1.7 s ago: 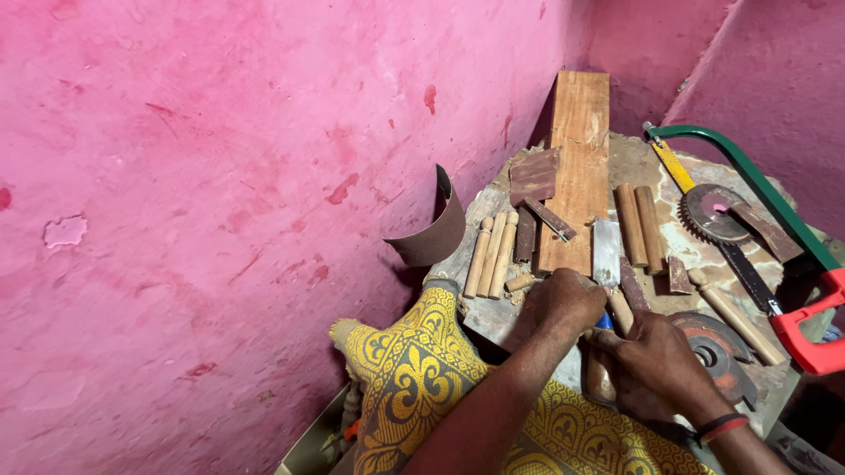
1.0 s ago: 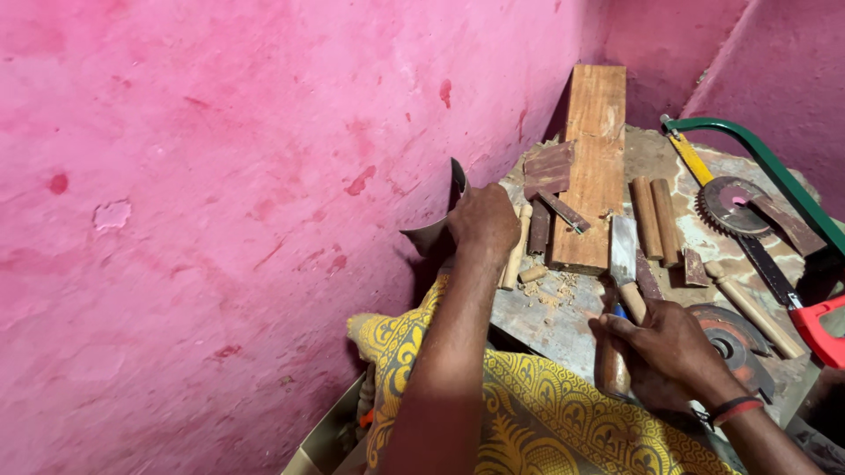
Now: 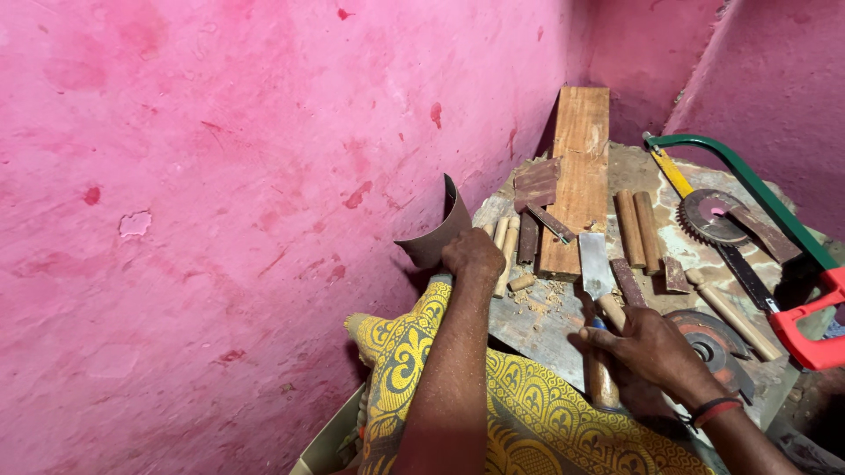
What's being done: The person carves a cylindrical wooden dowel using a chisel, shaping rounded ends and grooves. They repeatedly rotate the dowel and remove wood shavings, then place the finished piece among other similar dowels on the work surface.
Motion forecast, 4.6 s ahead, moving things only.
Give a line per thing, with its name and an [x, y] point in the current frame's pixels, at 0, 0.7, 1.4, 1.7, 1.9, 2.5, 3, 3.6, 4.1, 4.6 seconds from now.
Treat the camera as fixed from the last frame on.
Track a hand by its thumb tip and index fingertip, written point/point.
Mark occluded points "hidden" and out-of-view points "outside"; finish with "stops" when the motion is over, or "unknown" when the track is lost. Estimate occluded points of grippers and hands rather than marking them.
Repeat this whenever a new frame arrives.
plain light wooden dowel: [618, 321] [688, 295] [672, 284] [675, 270] [678, 273] [737, 233] [775, 266] [775, 274] [771, 272] [763, 249]
light wooden dowel with carved knob: [487, 237] [619, 226] [658, 260] [658, 254] [659, 250] [577, 215] [608, 219] [616, 228] [612, 226] [612, 217]
left hand: [490, 258]/[475, 249] [612, 229]/[632, 211] [662, 272]/[649, 247] [658, 277]/[654, 246] [659, 267]/[648, 247] [627, 218]/[572, 196] [663, 243]/[623, 214] [684, 256]/[635, 222] [676, 253]/[638, 222] [671, 250]/[641, 219]
right hand: [589, 334]/[618, 341] [703, 269]/[678, 269] [689, 265]/[680, 252] [678, 281]/[677, 259] [696, 274]/[694, 254] [773, 240]/[762, 245] [710, 261]/[705, 243] [716, 266]/[711, 250] [713, 263]/[704, 247] [716, 258]/[694, 262]

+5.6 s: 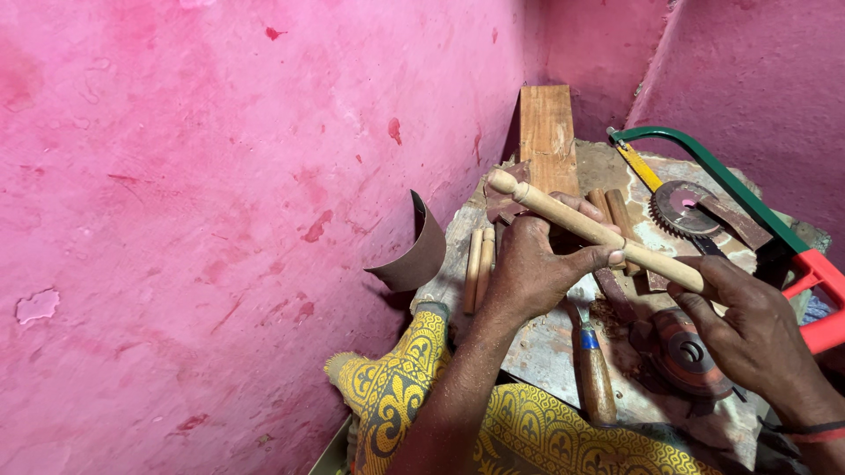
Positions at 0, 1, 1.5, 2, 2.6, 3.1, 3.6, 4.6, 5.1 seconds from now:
plain light wooden dowel: [676, 272] [672, 253] [677, 252] [677, 252] [656, 268] [632, 274] [567, 255] [550, 339] [551, 327]
light wooden dowel with carved knob: [557, 212] [459, 244] [454, 247] [457, 256] [455, 263] [454, 270] stops
wood-handled chisel with blue band: [588, 336] [588, 336] [588, 336] [588, 336] [588, 336] [588, 336] [588, 342] [647, 361] [651, 391]
left hand: [619, 256]/[598, 220] [465, 275]/[456, 265] [457, 271]/[448, 267] [457, 272]/[446, 266] [466, 272]/[461, 263] [592, 284]/[575, 295] [549, 276]/[578, 280] [561, 370]/[548, 364] [560, 348]/[555, 355]
right hand: [667, 290]/[672, 271] [674, 289]/[686, 291] [680, 292]/[693, 292] [679, 293]/[695, 295] [672, 307]/[678, 296] [649, 291]/[659, 238] [597, 327]/[617, 318] [640, 365]/[638, 353] [657, 408]/[652, 378]

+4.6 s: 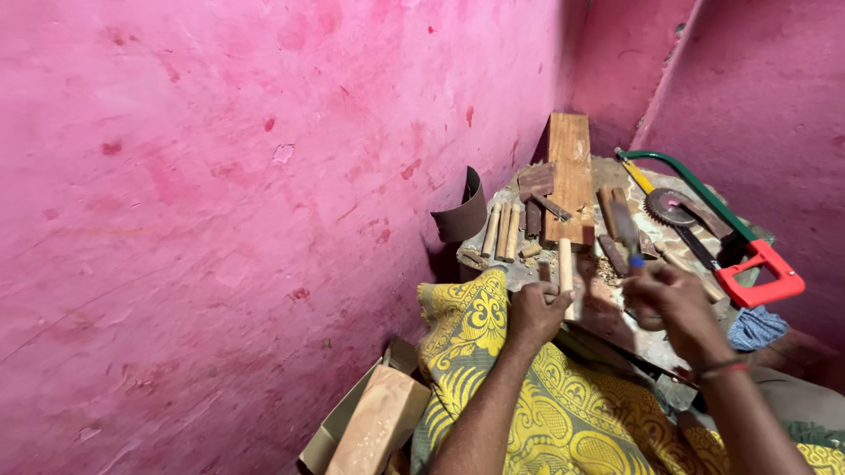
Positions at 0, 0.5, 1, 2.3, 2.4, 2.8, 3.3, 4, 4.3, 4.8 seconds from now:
wood-handled chisel with blue band: [636, 261] [639, 308] [632, 312] [611, 329] [608, 335] [628, 340] [600, 352] [595, 357] [597, 354] [595, 326]
left hand: [572, 294]/[561, 296] [569, 292]/[564, 302] [565, 299]/[558, 292] [583, 326]/[562, 284] [583, 325]/[563, 285] [580, 322]/[564, 288] [579, 320]/[564, 289] [575, 320]/[564, 289] [574, 318]/[564, 288] [581, 317]/[566, 286]
right hand: [630, 280]/[628, 279] [638, 323]/[636, 309] [632, 325]/[631, 311] [605, 349]/[619, 325] [598, 353]/[614, 330] [634, 357]/[612, 347] [597, 372]/[604, 347] [595, 370]/[601, 351] [597, 368]/[601, 347] [597, 338]/[602, 321]

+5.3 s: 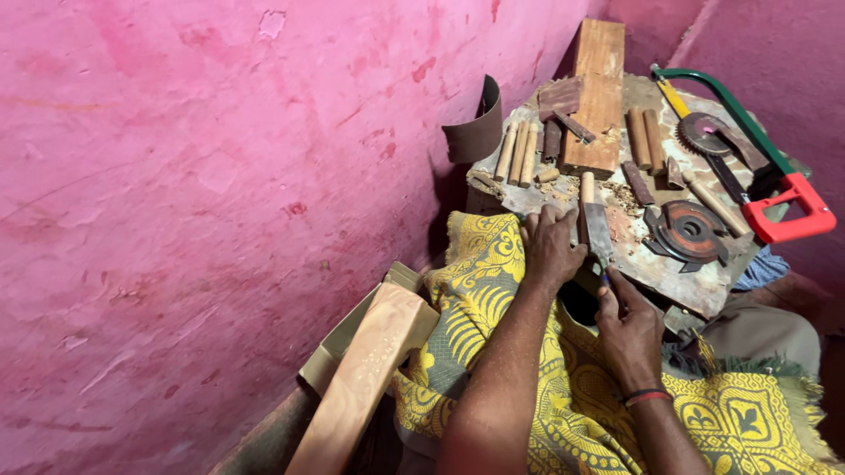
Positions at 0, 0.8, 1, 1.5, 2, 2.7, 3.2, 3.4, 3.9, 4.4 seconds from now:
plain light wooden dowel: [586, 206] [591, 206] [594, 207] [595, 204] [595, 198] [597, 207] [596, 219] [595, 218] [595, 220] [595, 209]
wood-handled chisel with blue band: [605, 277] [604, 282] [606, 282] [611, 284] [607, 272] [612, 263] [611, 256] [612, 258] [611, 259] [610, 291]
left hand: [582, 252]/[573, 212] [586, 259]/[582, 211] [586, 257]/[583, 213] [589, 251]/[585, 210] [587, 250]/[584, 211] [593, 254]/[586, 215] [597, 256]/[589, 215] [596, 258]/[588, 217] [599, 258]/[588, 214] [584, 255]/[584, 213]
right hand: [603, 289]/[610, 270] [603, 293]/[612, 275] [604, 295]/[614, 276] [609, 300]/[618, 283] [608, 287]/[616, 266] [610, 279]/[618, 260] [612, 273]/[620, 251] [613, 273]/[621, 251] [612, 273]/[621, 253] [608, 305]/[617, 287]

